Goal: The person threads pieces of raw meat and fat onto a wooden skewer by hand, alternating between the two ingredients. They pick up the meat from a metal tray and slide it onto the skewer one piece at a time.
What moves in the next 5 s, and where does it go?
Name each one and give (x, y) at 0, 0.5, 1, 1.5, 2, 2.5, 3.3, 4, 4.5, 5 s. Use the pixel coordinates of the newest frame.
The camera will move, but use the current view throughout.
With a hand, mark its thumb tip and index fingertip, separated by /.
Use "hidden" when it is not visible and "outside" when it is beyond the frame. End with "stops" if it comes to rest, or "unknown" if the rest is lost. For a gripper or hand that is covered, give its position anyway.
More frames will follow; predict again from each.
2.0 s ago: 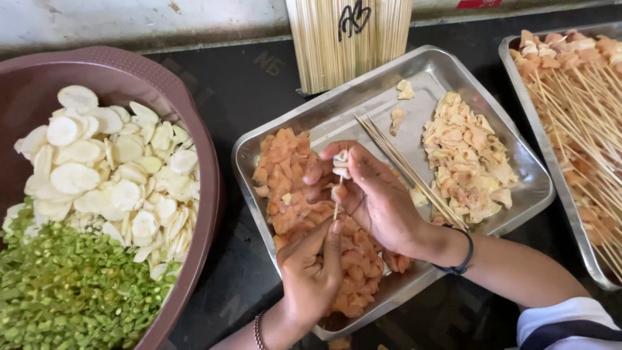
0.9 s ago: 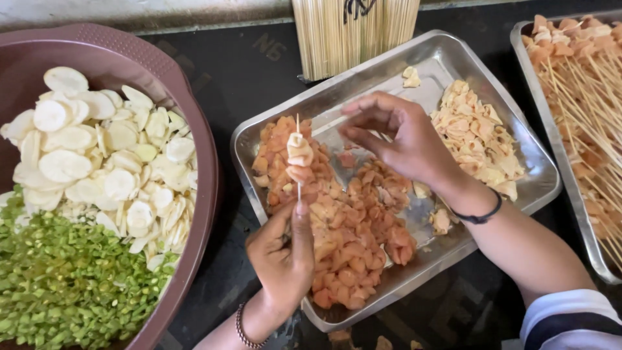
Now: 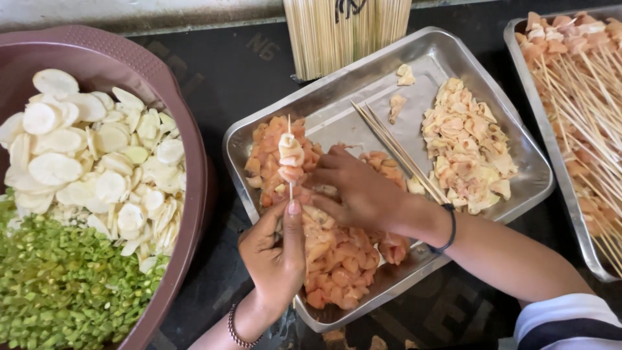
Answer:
wooden skewer with meat and fat: (291, 188) (302, 191) (317, 190) (322, 192) (322, 193) (329, 196) (329, 201) (325, 197) (324, 197) (331, 205)
strip of raw pink meat: hidden (337, 139) (349, 122) (348, 135) (354, 118) (359, 101) (357, 124) (340, 137) (359, 129) (371, 128)
left hand: (295, 205)/(304, 198) (306, 212)/(314, 206) (314, 210)/(321, 208) (317, 214)/(324, 211) (319, 216)/(326, 215) (325, 219)/(330, 217) (325, 222)/(332, 220) (322, 219)/(328, 217) (320, 218)/(327, 216) (325, 225)/(330, 226)
right hand: (308, 202)/(305, 187) (345, 151)/(322, 134) (361, 121)/(346, 121) (357, 135)/(341, 132) (346, 152)/(332, 141) (363, 114)/(345, 111) (373, 122)/(349, 116) (351, 140)/(333, 125) (375, 137)/(366, 121) (384, 127)/(374, 119)

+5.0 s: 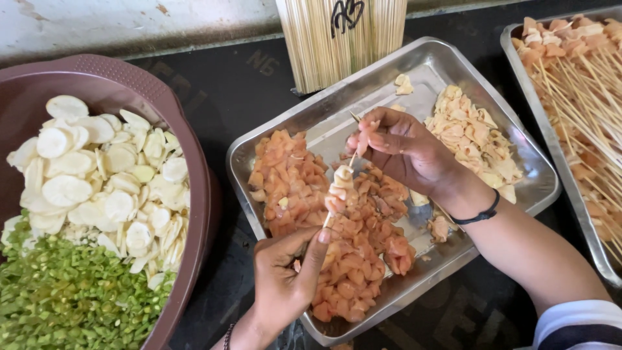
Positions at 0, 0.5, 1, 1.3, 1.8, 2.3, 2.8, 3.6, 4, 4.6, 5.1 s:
strip of raw pink meat: (364, 139) (359, 144) (361, 156) (364, 167) (363, 183) (350, 157) (349, 168) (345, 169) (348, 168) (348, 170) (341, 172)
left hand: (324, 234)/(330, 235) (318, 229)/(324, 227) (321, 233)/(326, 236) (324, 239)/(330, 249) (326, 241)/(325, 254) (314, 233)/(321, 229) (322, 236)/(327, 230) (319, 235)/(324, 224) (318, 235)/(324, 227) (324, 241)/(330, 234) (324, 242)/(330, 233)
right hand: (377, 137)/(368, 130) (369, 153)/(361, 139) (372, 156)/(361, 151) (374, 167)/(364, 161) (374, 187)/(365, 182) (373, 156)/(344, 156) (358, 167)/(347, 172) (357, 164)/(341, 171) (361, 161)/(344, 166) (358, 158)/(343, 171) (353, 169)/(335, 182)

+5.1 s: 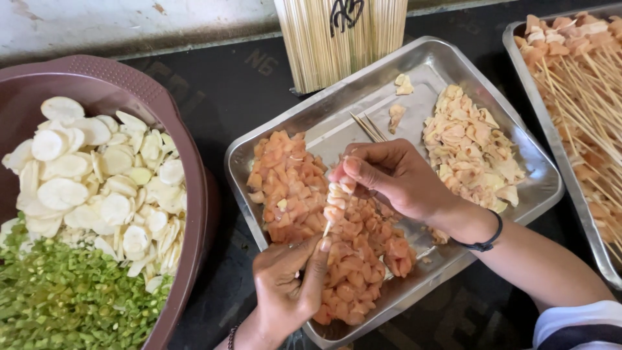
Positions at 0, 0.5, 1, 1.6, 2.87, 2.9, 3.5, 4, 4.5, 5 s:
wooden skewer with meat and fat: (329, 223) (325, 214) (330, 215) (334, 223) (321, 210) (321, 210) (326, 213) (332, 213) (330, 214) (334, 218)
strip of raw pink meat: (341, 172) (341, 162) (355, 168) (352, 168) (341, 159) (341, 159) (346, 161) (353, 163) (362, 148) (370, 147)
left hand: (324, 243)/(330, 234) (322, 235)/(325, 222) (323, 236)/(336, 233) (326, 243)/(341, 243) (315, 233)/(312, 215) (316, 233)/(312, 215) (321, 235)/(316, 220) (327, 237)/(323, 222) (325, 238)/(321, 223) (328, 242)/(324, 226)
right hand: (354, 170)/(336, 183) (347, 178)/(336, 176) (362, 181)/(349, 183) (368, 175)/(353, 175) (340, 174)/(330, 176) (341, 173)/(330, 176) (348, 188)/(342, 187) (350, 183)/(341, 179) (368, 158)/(352, 153) (371, 153)/(356, 161)

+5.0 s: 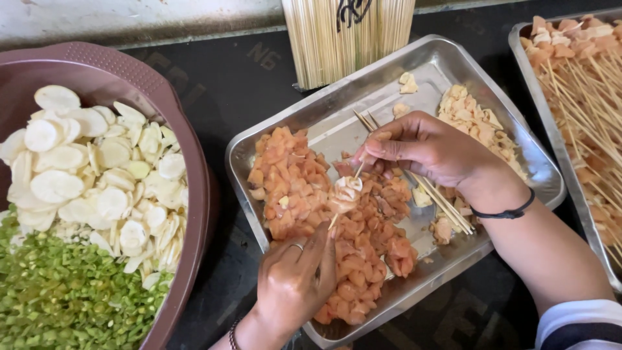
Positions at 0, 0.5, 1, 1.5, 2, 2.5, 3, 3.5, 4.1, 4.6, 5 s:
strip of raw pink meat: (375, 144) (370, 155) (362, 154) (364, 144) (365, 144) (362, 150) (355, 163) (347, 162) (346, 164) stops
left hand: (330, 240)/(327, 223) (327, 245)/(323, 223) (330, 244)/(325, 225) (329, 243)/(324, 224) (326, 245)/(323, 225) (322, 246)/(319, 224) (333, 252)/(322, 227) (321, 245)/(316, 218) (325, 248)/(318, 222) (320, 247)/(314, 220) (319, 236)/(314, 211)
right hand: (377, 150)/(360, 158) (365, 166)/(357, 177) (361, 165)/(353, 174) (364, 154)/(353, 156) (365, 151)/(353, 152) (358, 163)/(350, 167) (351, 183)/(348, 185) (355, 158)/(338, 159) (346, 169)/(338, 174) (348, 162)/(334, 169) (349, 158)/(326, 157)

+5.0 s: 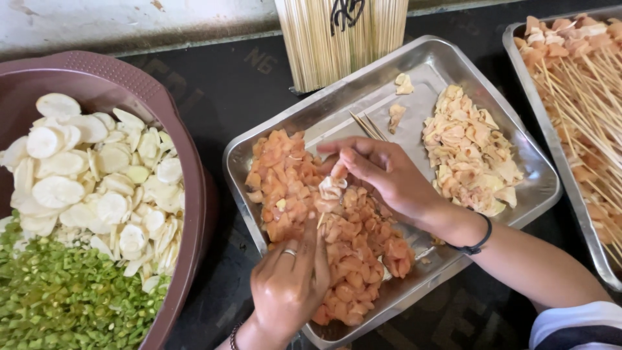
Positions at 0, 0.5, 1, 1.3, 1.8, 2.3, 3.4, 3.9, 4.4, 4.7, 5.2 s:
wooden skewer with meat and fat: (324, 211) (321, 204) (318, 201) (321, 206) (314, 190) (453, 16) hidden hidden hidden hidden hidden
strip of raw pink meat: (339, 169) (339, 160) (334, 155) (337, 157) (325, 143) hidden hidden hidden hidden hidden hidden
thin wooden skewer: hidden hidden hidden hidden hidden hidden hidden (410, 157) (370, 210) (294, 193) (298, 193)
left hand: (317, 238)/(311, 214) (314, 229)/(309, 217) (313, 225)/(309, 214) (316, 234)/(312, 217) (310, 214)/(307, 211) (357, 210)/(327, 169) (351, 215)/(309, 169) (339, 208)/(297, 160) (350, 238)/(338, 203) (300, 206)/(327, 206) (299, 208)/(325, 209)
right hand: (344, 161)/(322, 160) (330, 199)/(326, 195) (324, 216)/(310, 195) (327, 206)/(321, 205) (318, 204)/(310, 198) outside outside (398, 120)/(402, 116) (344, 154)/(359, 167) (328, 157)/(329, 153) (345, 162)/(346, 164)

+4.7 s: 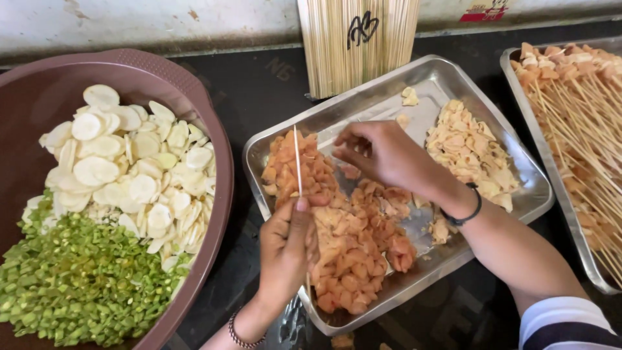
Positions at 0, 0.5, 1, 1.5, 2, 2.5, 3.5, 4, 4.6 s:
thin wooden skewer: (300, 194) (304, 195) (305, 197) (326, 208) (327, 209) (330, 209) (333, 214) (337, 220) (321, 212)
small chunk of raw pink meat: (350, 171) (347, 174) (337, 151) (340, 138) (342, 139) (354, 139) (354, 163) (353, 173) (338, 156)
left hand: (305, 206)/(330, 208) (304, 208)/(328, 210) (304, 211)/(326, 214) (325, 223)/(343, 226) (326, 223)/(339, 222) (329, 224)/(339, 223) (332, 231)/(337, 237) (336, 235)/(336, 243) (323, 225)/(332, 220)
right hand: (333, 163)/(333, 160) (347, 170)/(348, 172) (341, 156)/(342, 157) (349, 143)/(337, 141) (354, 141)/(342, 138) (369, 135)/(352, 131) (363, 163)/(353, 157) (362, 176)/(354, 170) (361, 148)/(334, 157)

